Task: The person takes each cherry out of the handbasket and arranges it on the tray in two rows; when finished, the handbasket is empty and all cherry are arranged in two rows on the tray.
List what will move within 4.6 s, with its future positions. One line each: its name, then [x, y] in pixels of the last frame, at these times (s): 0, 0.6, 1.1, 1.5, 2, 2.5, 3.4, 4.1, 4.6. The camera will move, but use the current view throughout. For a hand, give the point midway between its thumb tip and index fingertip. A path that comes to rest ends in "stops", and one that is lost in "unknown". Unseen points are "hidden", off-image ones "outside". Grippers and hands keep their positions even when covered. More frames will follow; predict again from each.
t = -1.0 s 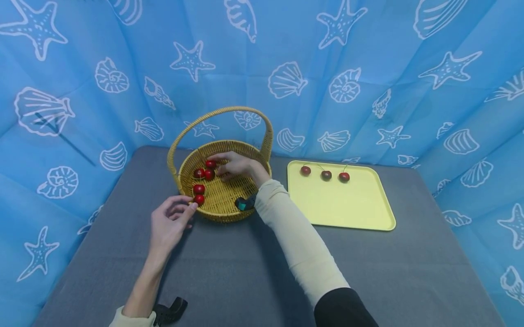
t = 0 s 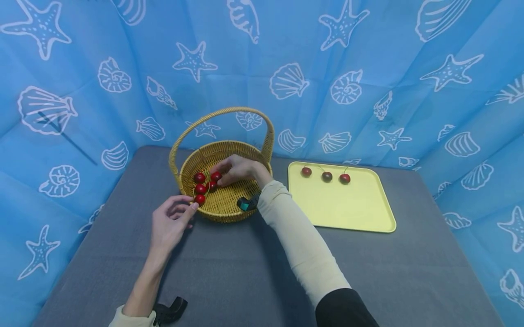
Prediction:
red cherry: [216, 176] [220, 166] [229, 158] [259, 156] [316, 157] [350, 168] [365, 178] stops
right hand: [219, 178] [222, 168] [232, 161] [262, 160] [319, 160] [352, 170] [367, 180] [372, 177] [357, 168]

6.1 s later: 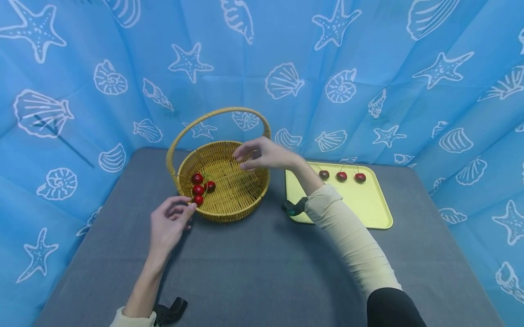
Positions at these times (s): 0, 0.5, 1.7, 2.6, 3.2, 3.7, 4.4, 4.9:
red cherry: [210, 186] [210, 186] [211, 185] [214, 176] [228, 164] [255, 164] [299, 178] [304, 193]
right hand: [242, 163] [222, 163] [215, 186] [218, 179] [231, 166] [260, 168] [303, 181] [309, 195]

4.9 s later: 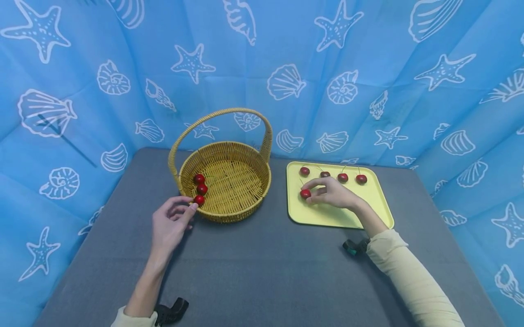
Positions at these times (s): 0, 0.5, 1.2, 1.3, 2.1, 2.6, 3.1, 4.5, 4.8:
right hand: [310, 196] [310, 198] [315, 193] [314, 191] [284, 177] [257, 170] [229, 167] [208, 182] [208, 187]

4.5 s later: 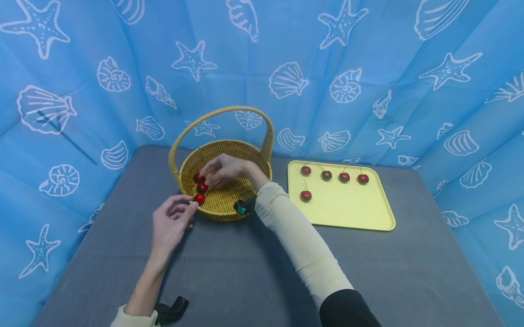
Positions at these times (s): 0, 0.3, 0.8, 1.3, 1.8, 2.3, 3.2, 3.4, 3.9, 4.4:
red cherry: [202, 187] [201, 187] [198, 191] [196, 192] [204, 179] [221, 168] [287, 160] [303, 165] [323, 186] [329, 194]
right hand: [209, 180] [209, 186] [204, 189] [201, 192] [206, 183] [223, 170] [290, 163] [305, 169] [327, 189] [331, 197]

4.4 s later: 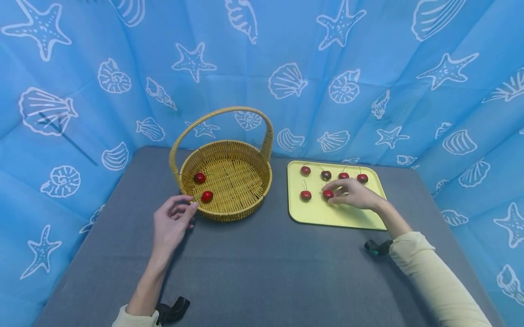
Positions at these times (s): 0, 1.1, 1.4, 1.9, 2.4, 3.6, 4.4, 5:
red cherry: [207, 196] [207, 196] [207, 196] [207, 196] [207, 196] [207, 196] [206, 193] [223, 172]
right hand: [331, 197] [337, 188] [325, 183] [286, 172] [246, 173] [209, 182] [211, 194] [228, 172]

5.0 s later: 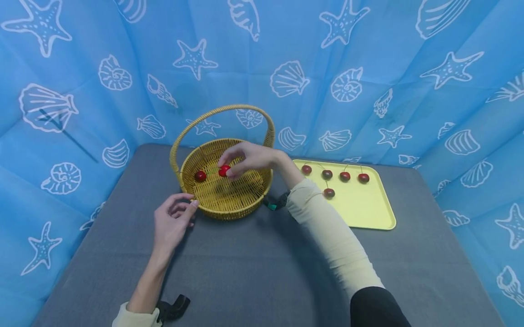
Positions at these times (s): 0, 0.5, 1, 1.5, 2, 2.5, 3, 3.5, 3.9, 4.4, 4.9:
red cherry: [224, 171] [274, 164] [325, 174] [347, 184] [350, 194] stops
right hand: [229, 171] [278, 167] [326, 179] [349, 186] [352, 198] [349, 197] [355, 190] [333, 181] [312, 173] [276, 167] [239, 161]

